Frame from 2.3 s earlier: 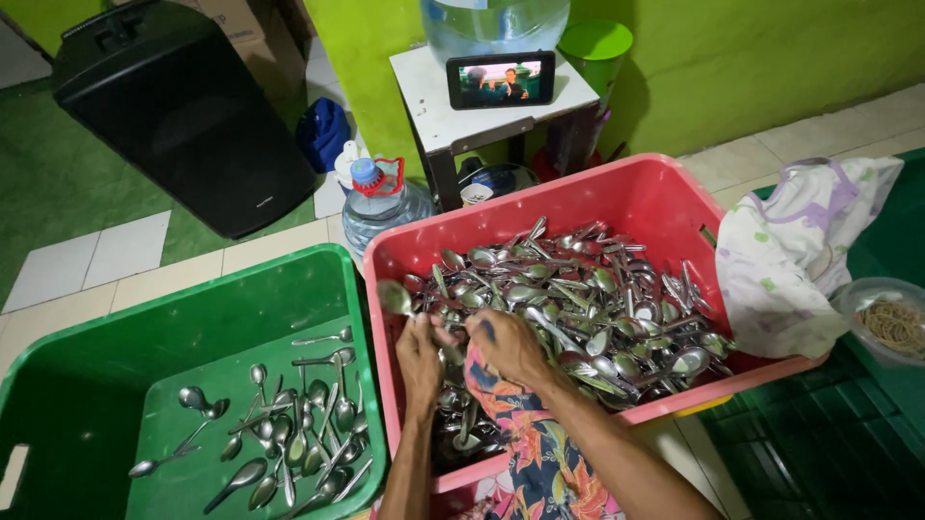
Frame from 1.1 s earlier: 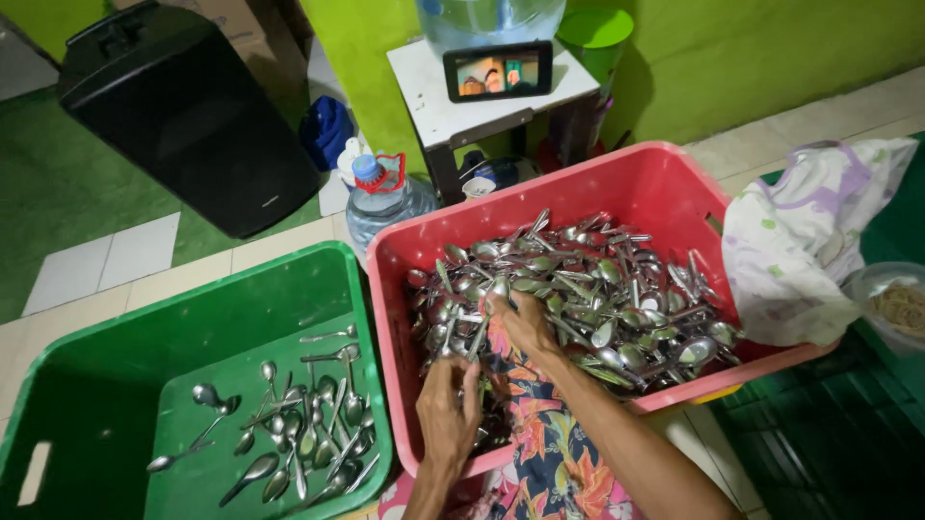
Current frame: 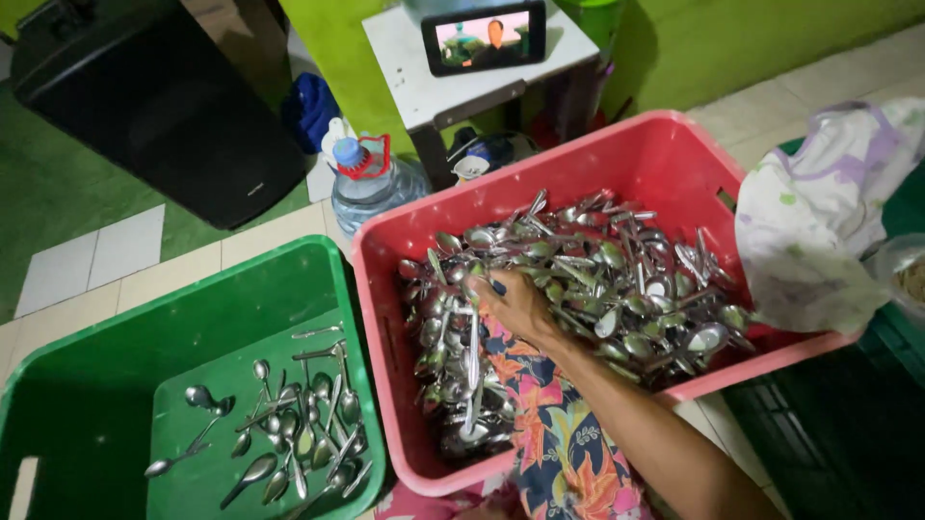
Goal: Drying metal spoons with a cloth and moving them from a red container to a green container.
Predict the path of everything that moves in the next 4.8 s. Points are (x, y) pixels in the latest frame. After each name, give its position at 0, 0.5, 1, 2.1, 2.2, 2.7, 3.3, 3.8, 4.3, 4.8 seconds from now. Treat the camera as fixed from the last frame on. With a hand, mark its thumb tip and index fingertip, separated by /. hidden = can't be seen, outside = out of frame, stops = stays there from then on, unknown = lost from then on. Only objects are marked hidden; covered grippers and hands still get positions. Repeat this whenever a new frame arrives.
floral cloth: (546, 416) (536, 417) (538, 413) (532, 398) (533, 396) (529, 390) (538, 401) (534, 432) (537, 436) (533, 444)
second bunch of metal spoons: hidden hidden hidden hidden hidden hidden (441, 283) (444, 314) (459, 329) (455, 326)
right hand: (474, 283)/(479, 288) (466, 291)/(482, 305) (465, 292)/(465, 300) (518, 272)/(507, 255) (521, 264)/(508, 260) (510, 266)/(504, 269) (492, 297)/(490, 271) (486, 299)/(479, 278) (487, 297)/(492, 286) (477, 316)/(472, 300)

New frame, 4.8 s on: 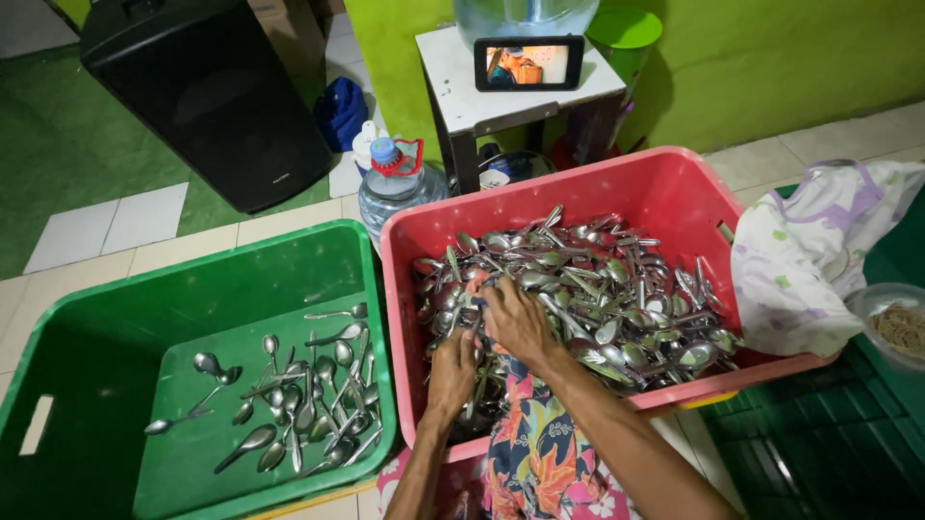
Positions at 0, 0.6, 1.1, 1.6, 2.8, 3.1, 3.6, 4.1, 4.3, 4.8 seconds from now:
second bunch of metal spoons: (465, 318) (452, 317) (470, 319) (478, 316) (469, 322) (481, 327) (503, 314) (494, 286) (486, 288) (462, 306)
left hand: (466, 330)/(475, 345) (450, 330)/(453, 332) (469, 329)/(472, 333) (469, 332)/(473, 336) (470, 333)/(471, 338) (475, 335)/(483, 346) (527, 373)/(505, 354) (473, 318)/(453, 302) (468, 314)/(472, 305) (445, 320)/(452, 322)
right hand: (488, 310)/(485, 294) (498, 297)/(488, 268) (498, 304)/(478, 282) (523, 288)/(507, 269) (516, 294)/(501, 266) (505, 307)/(488, 274) (502, 285)/(511, 299) (482, 307)/(487, 317) (473, 330)/(488, 333) (475, 318)/(463, 298)

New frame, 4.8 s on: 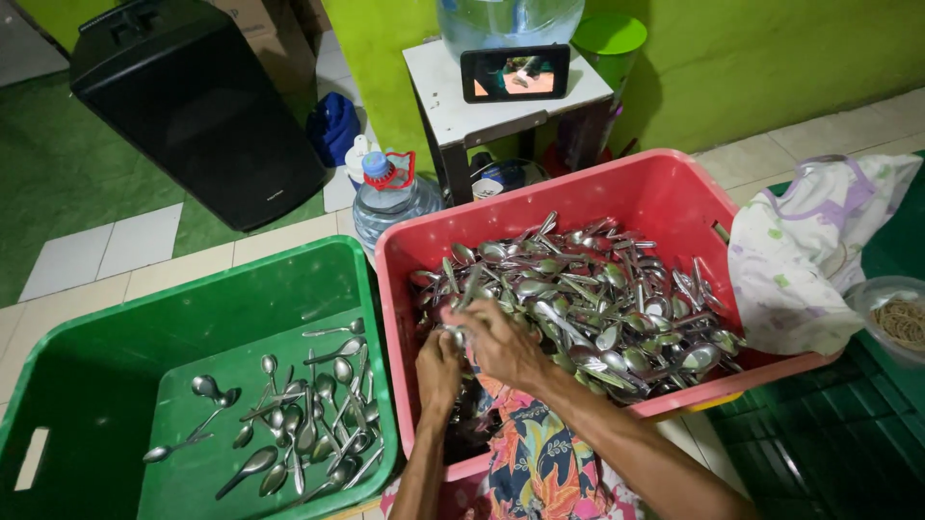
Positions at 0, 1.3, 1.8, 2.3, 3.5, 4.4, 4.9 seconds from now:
floral cloth: (538, 448) (536, 447) (537, 420) (536, 428) (533, 436) (537, 426) (536, 440)
second bunch of metal spoons: (460, 318) (457, 338) (471, 344) (457, 332) (470, 331) (454, 335) (469, 339)
left hand: (443, 333)/(451, 334) (465, 344)/(462, 342) (485, 352)/(485, 357) (446, 337)/(471, 333) (464, 341)/(471, 334) (466, 348)/(468, 349) (460, 343)/(472, 352)
right hand: (473, 330)/(460, 310) (480, 322)/(460, 306) (521, 293)/(506, 273) (502, 303)/(497, 286) (484, 319)/(461, 299) (518, 296)/(505, 282) (494, 311)/(469, 297)

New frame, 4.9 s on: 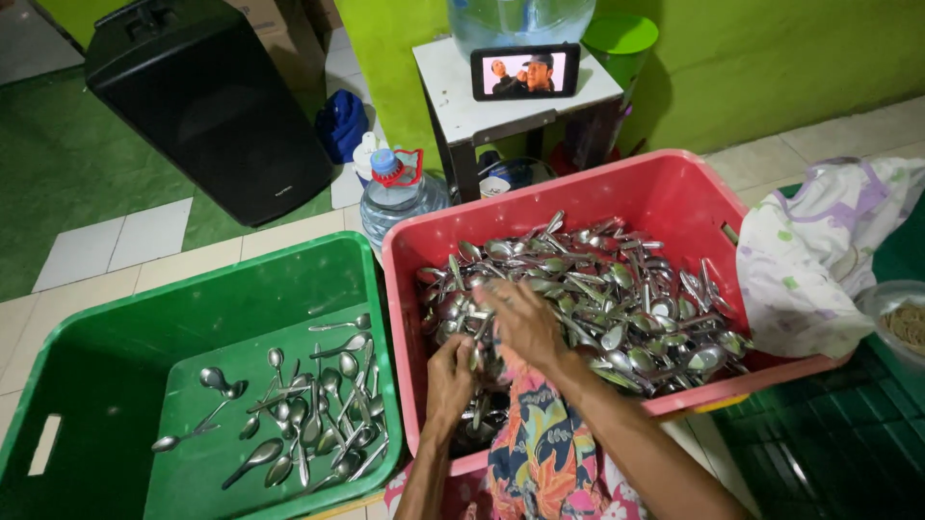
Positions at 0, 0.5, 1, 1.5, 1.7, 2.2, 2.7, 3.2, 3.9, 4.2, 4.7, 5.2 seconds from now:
floral cloth: (541, 436) (534, 413) (539, 441) (543, 446) (539, 443) (540, 436) (544, 438) (542, 428) (540, 435) (541, 443) (540, 422) (540, 422)
second bunch of metal spoons: (474, 335) (482, 319) (464, 339) (447, 319) (426, 321) (468, 327) (465, 319) (467, 330) (472, 325) (466, 333) (462, 322) (477, 319)
left hand: (465, 339)/(477, 348) (466, 340)/(478, 351) (464, 345)/(477, 350) (462, 333)/(466, 337) (442, 332)/(452, 345) (469, 339)/(479, 346) (459, 338)/(471, 346) (472, 345)/(482, 357) (473, 340)/(476, 351) (476, 346)/(473, 343) (456, 338)/(460, 337) (477, 341)/(480, 346)
right hand: (499, 308)/(473, 294) (504, 308)/(496, 308) (502, 330)/(479, 314) (476, 345)/(474, 333) (476, 336)/(483, 338) (482, 315)/(470, 298) (503, 301)/(493, 279) (503, 301)/(491, 282) (497, 303)/(499, 292) (480, 335)/(460, 312) (516, 293)/(509, 294) (489, 328)/(480, 331)

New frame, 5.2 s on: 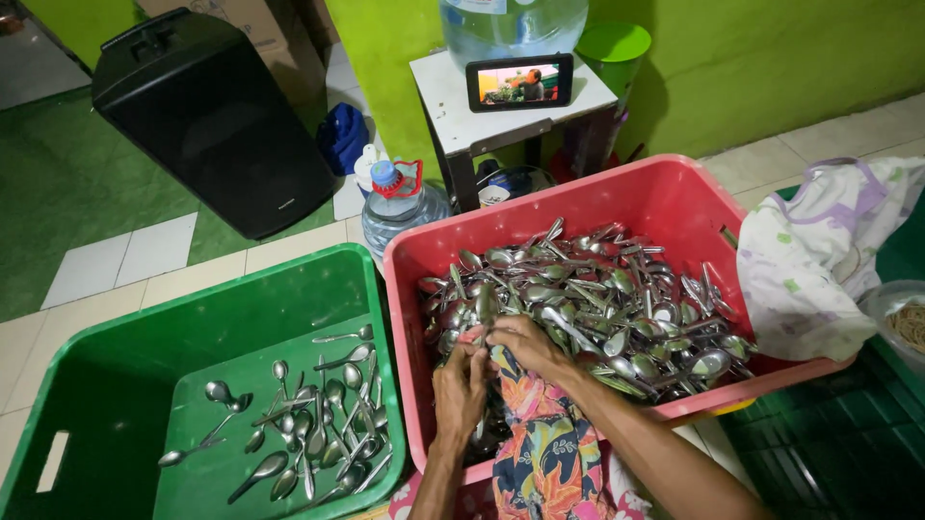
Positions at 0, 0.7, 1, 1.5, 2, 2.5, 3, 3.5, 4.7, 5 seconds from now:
floral cloth: (543, 430) (541, 452) (546, 446) (545, 435) (540, 449) (535, 457) (536, 463) (548, 406) (543, 392) (545, 390)
second bunch of metal spoons: (480, 326) (458, 339) (457, 342) (452, 346) (461, 327) (429, 322) (454, 334) (331, 364) hidden hidden
left hand: (479, 349)/(483, 354) (449, 355)/(446, 345) (443, 354)/(441, 351) (449, 342)/(453, 348) (449, 317)/(463, 299) (427, 324)/(444, 326) (445, 326)/(459, 330) (341, 355)/(324, 360) (471, 331)/(461, 325) (439, 314)/(438, 302)
right hand: (491, 336)/(483, 339) (482, 353)/(485, 342) (501, 316)/(491, 300) (509, 294)/(500, 280) (476, 336)/(464, 311) (464, 356)/(470, 346) (470, 344)/(470, 331) (541, 280)/(544, 260) (565, 271)/(554, 275) (575, 267)/(557, 271)

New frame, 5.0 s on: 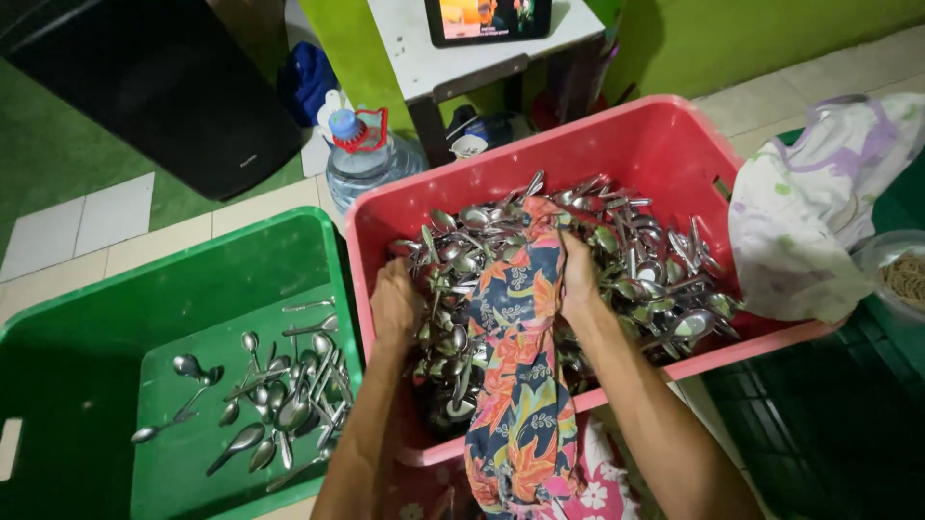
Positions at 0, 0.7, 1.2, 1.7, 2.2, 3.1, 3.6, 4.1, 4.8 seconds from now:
floral cloth: (520, 361) (515, 358) (517, 351) (518, 354) (501, 368) (509, 390) (488, 373) (501, 349) (497, 379)
third bunch of metal spoons: hidden hidden hidden (420, 261) (403, 270) (417, 254) (404, 241) (388, 242) (425, 266)
left hand: (409, 283)/(408, 269) (441, 289)/(427, 264) (423, 281)/(419, 267) (420, 285)/(414, 271) (415, 310)/(393, 300) (437, 293)/(427, 287) (425, 276)/(444, 261) (396, 278)/(418, 267) (449, 328)/(433, 310)
right hand: (554, 228)/(534, 234) (549, 229)/(529, 235) (544, 227)/(526, 231) (543, 229)/(527, 231) (523, 246)/(504, 245) (496, 237)/(501, 231) (489, 238)/(467, 233) (490, 283)/(483, 288) (459, 279)/(467, 296)

